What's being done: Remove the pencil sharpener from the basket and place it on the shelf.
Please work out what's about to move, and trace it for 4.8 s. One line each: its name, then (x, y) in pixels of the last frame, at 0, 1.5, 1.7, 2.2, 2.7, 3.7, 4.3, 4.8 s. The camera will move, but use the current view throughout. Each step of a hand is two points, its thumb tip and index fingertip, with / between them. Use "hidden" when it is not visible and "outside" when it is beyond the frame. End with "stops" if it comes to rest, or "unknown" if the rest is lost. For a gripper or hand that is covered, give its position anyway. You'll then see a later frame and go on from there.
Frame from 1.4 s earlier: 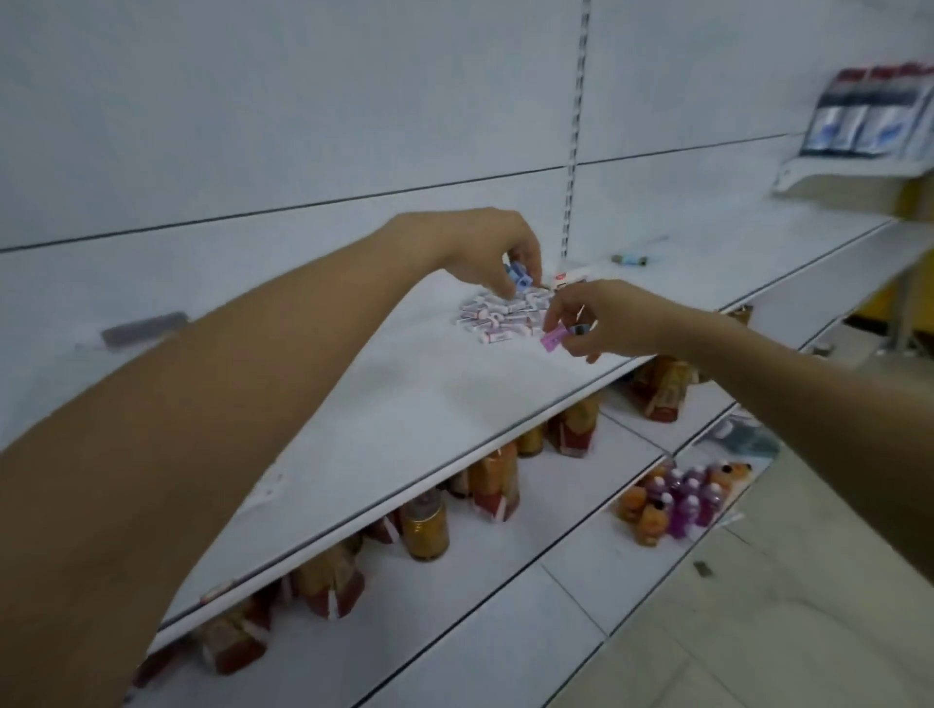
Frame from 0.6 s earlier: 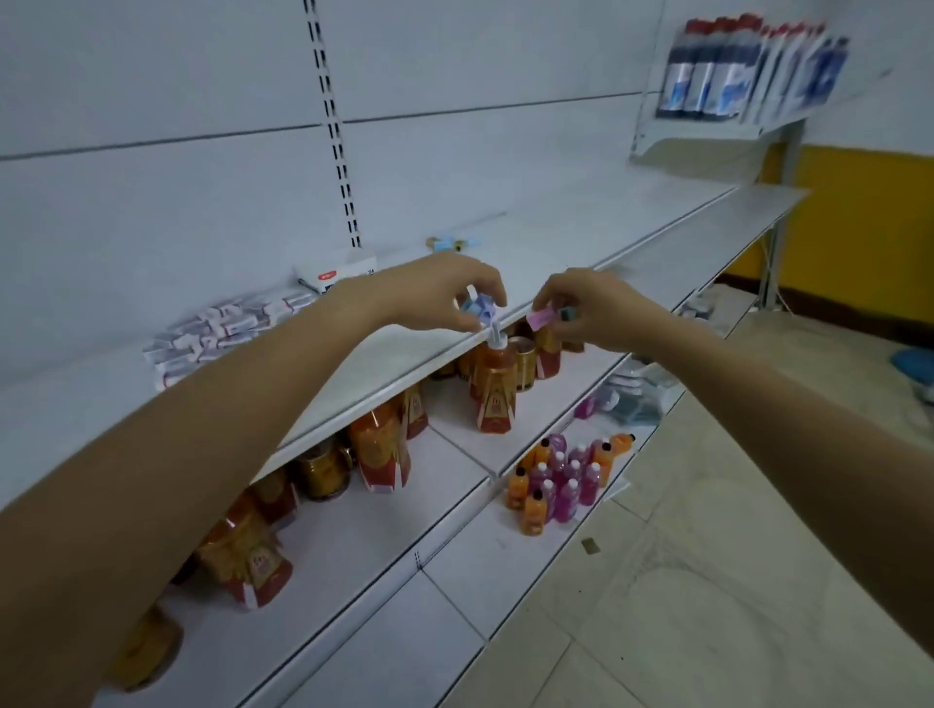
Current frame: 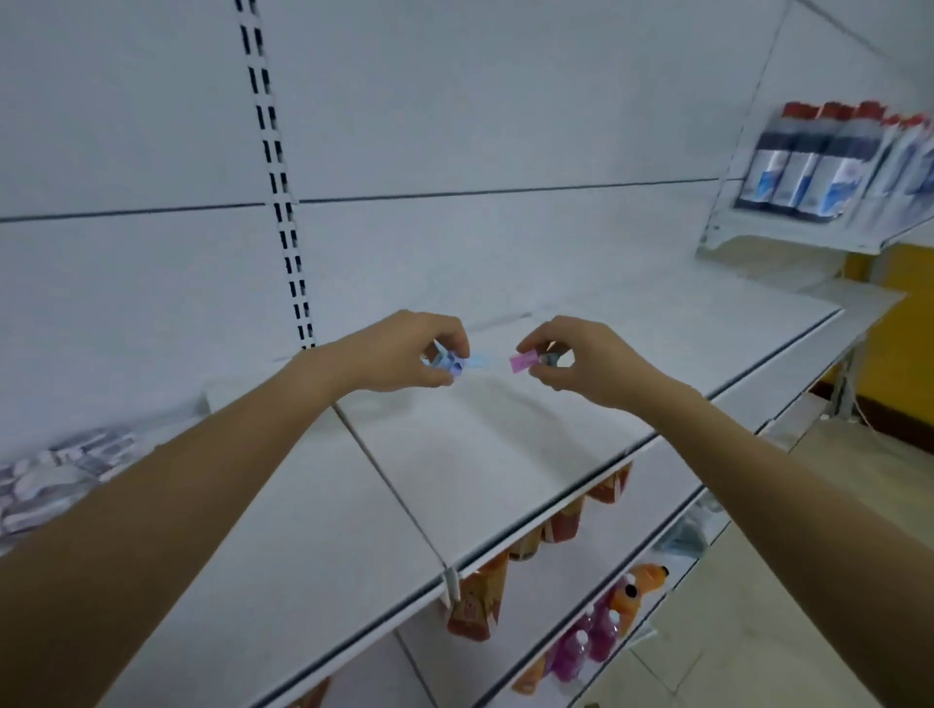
pink and teal pencil sharpeners: (530, 361) (486, 337) hidden hidden hidden hidden hidden hidden
left hand: (453, 374)/(466, 360) (431, 353)/(433, 348) (396, 341)/(401, 332) outside unknown
right hand: (531, 364)/(518, 349) (481, 337)/(454, 339) (444, 342)/(421, 344) outside unknown

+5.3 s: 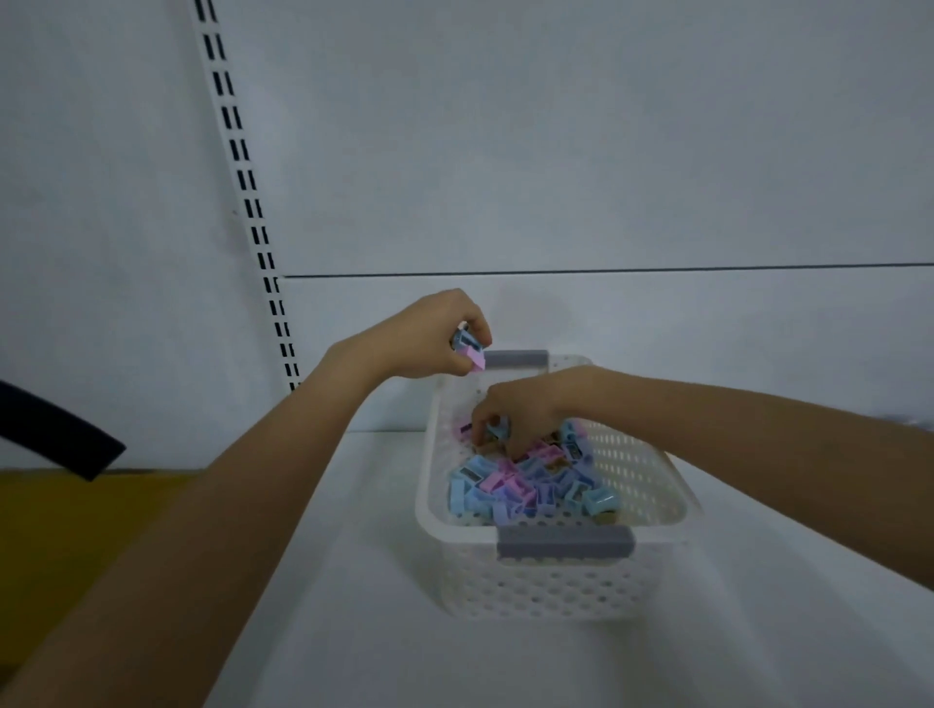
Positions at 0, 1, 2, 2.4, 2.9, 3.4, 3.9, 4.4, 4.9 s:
blue and pink pencil sharpeners: (468, 346) (550, 338) outside outside outside outside outside outside hidden
light blue pencil sharpener: (498, 431) (635, 368) outside outside outside outside outside hidden hidden
left hand: (478, 363)/(488, 341) (562, 360)/(577, 337) outside outside outside outside outside outside outside
right hand: (500, 458)/(473, 439) (626, 400)/(613, 373) outside outside outside outside outside outside outside

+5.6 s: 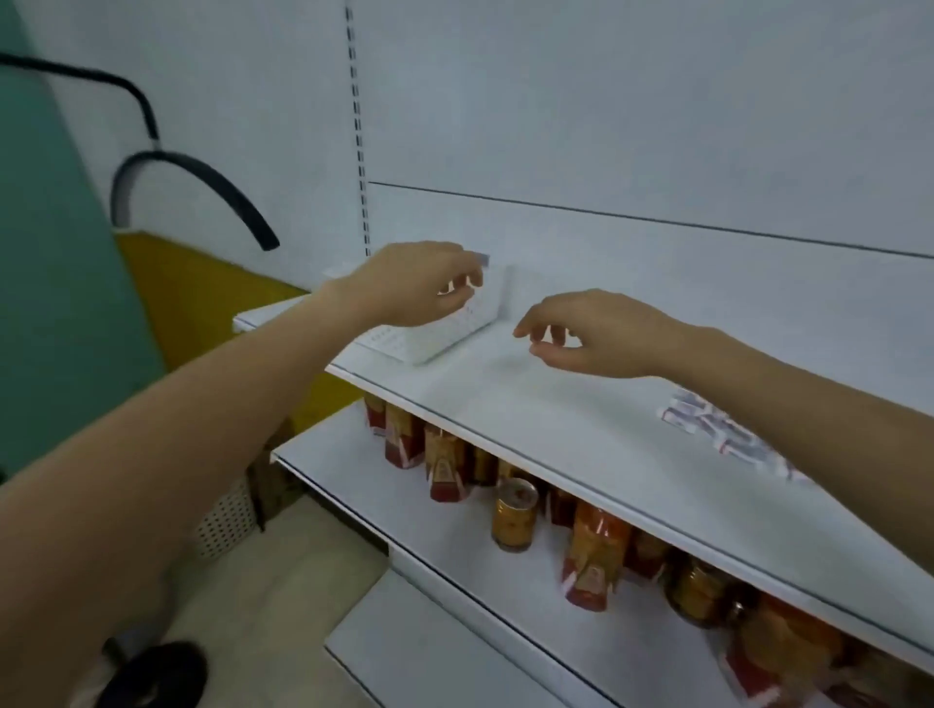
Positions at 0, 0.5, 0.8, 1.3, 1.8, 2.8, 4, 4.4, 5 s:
lavender and pink pencil sharpeners: hidden hidden hidden (447, 302) (449, 306) (435, 229) (437, 239) (486, 237) (778, 386)
pink and brown pencil sharpeners: hidden hidden hidden hidden hidden hidden (460, 258) (521, 262) (885, 515)
left hand: (472, 282)/(479, 278) (383, 251)/(395, 241) (411, 267)/(428, 261) (430, 304)/(467, 297) (435, 303)/(469, 306) (429, 237)/(446, 232) (432, 247)/(450, 241) (481, 248)/(499, 240) (753, 393)/(801, 396)
right hand: (530, 343)/(515, 336) (426, 261)/(416, 254) (441, 283)/(437, 278) (466, 275)/(461, 275) (461, 277)/(460, 279) (454, 284)/(446, 280) (460, 260)/(459, 248) (524, 270)/(520, 257) (899, 540)/(872, 496)

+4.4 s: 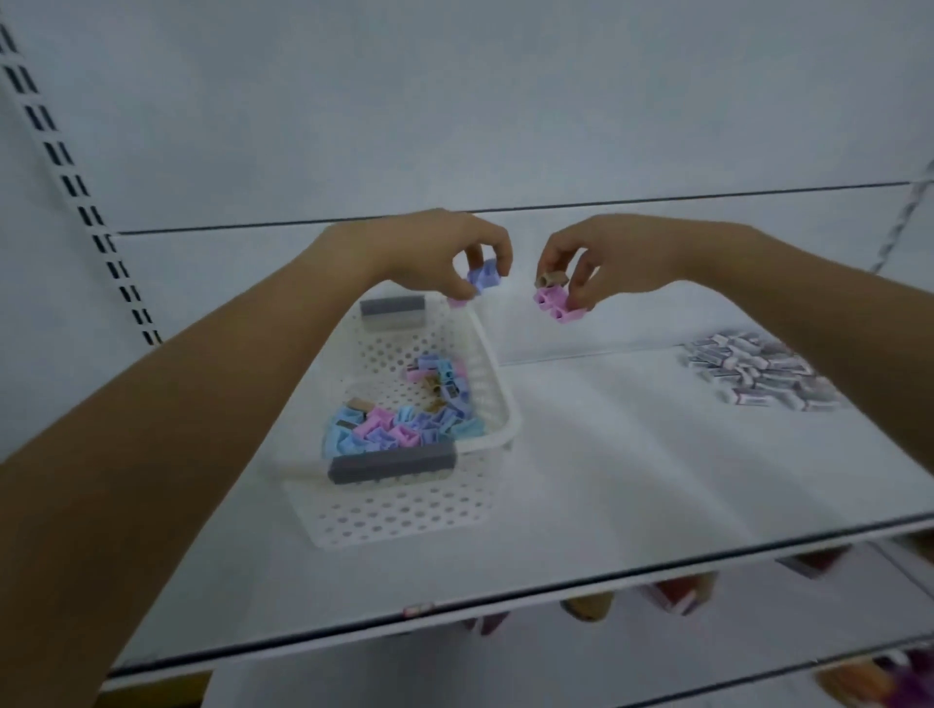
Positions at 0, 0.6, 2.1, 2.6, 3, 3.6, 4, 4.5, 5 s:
lavender and pink pencil sharpeners: (483, 276) (931, 341) outside outside hidden hidden hidden hidden hidden
pink and brown pencil sharpeners: (556, 296) outside outside hidden hidden hidden hidden hidden hidden
left hand: (478, 294)/(505, 275) (907, 356)/outside outside outside outside outside outside outside/(895, 325) (578, 360)/(539, 346)
right hand: (571, 306)/(546, 289) outside outside outside outside outside outside outside/(906, 426) (668, 349)/(623, 338)

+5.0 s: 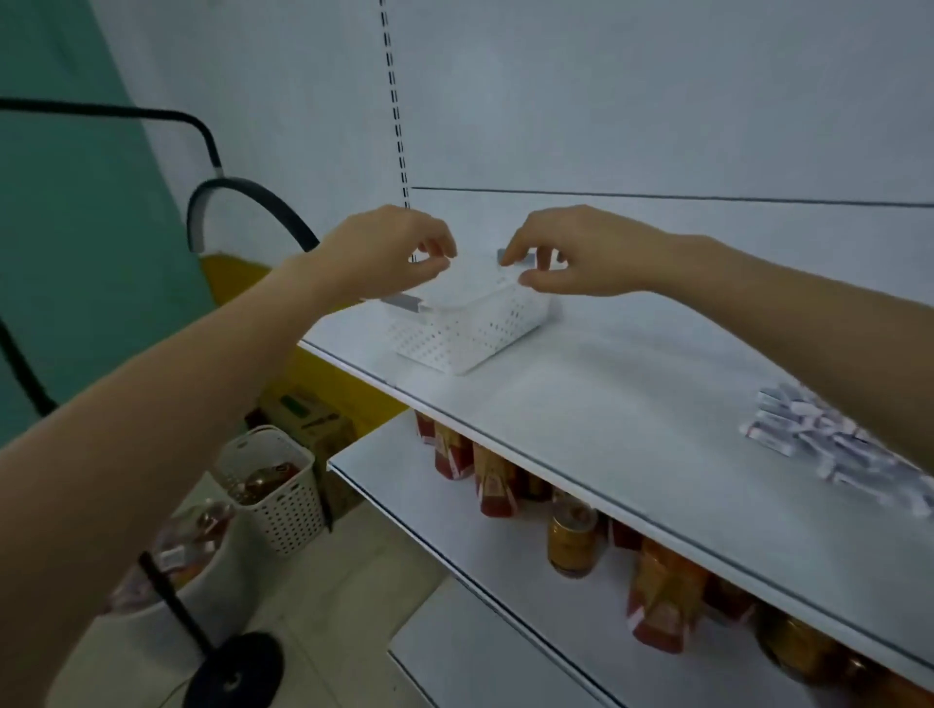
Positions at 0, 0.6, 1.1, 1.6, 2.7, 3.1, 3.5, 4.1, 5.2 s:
brown and blue pencil sharpeners: hidden hidden (466, 314) (472, 312) (481, 278) (473, 246) (472, 246) (473, 232) outside
pink, blue and lavender pencil sharpeners: hidden hidden hidden hidden hidden (477, 316) (479, 309) (495, 243) outside
left hand: (449, 257)/(453, 252) (456, 278)/(468, 273) (455, 313)/(479, 313) (467, 309)/(491, 304) (466, 291)/(485, 286) (463, 261)/(480, 251) (463, 260)/(480, 251) (470, 248)/(480, 234) outside
right hand: (520, 276)/(501, 263) (506, 273)/(500, 262) (516, 273)/(514, 267) (521, 271)/(518, 269) (515, 278)/(512, 276) (475, 326)/(463, 318) (476, 318)/(471, 312) (495, 255)/(486, 237) outside

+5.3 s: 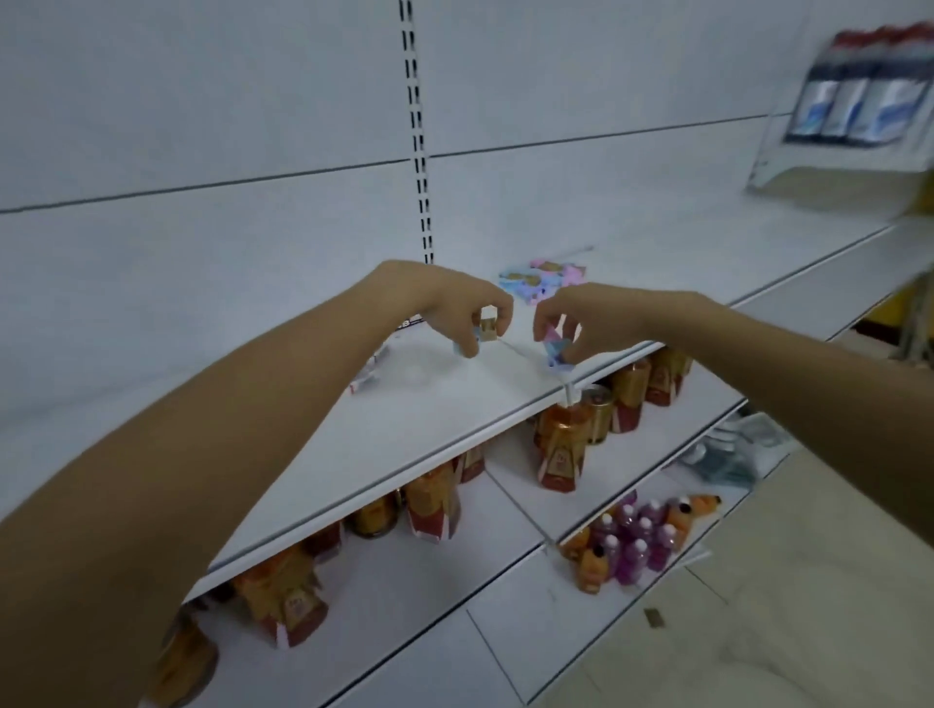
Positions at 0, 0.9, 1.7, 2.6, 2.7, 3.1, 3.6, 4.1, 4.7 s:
brown and blue pencil sharpeners: (485, 328) (563, 276) hidden hidden hidden hidden hidden hidden hidden
pink, blue and lavender pencil sharpeners: (556, 347) (582, 266) (566, 273) (565, 281) (570, 279) hidden hidden hidden hidden
left hand: (474, 350)/(498, 334) (561, 291)/(575, 274) (574, 277)/(540, 271) (554, 284)/(534, 268) (559, 274)/(535, 267) (510, 258)/(490, 268) (238, 349)/(240, 350) outside outside
right hand: (557, 358)/(537, 343) (590, 266)/(569, 259) (579, 272)/(548, 263) (576, 275)/(550, 269) (577, 274)/(552, 265) (546, 297)/(523, 298) (314, 450)/(302, 461) outside outside

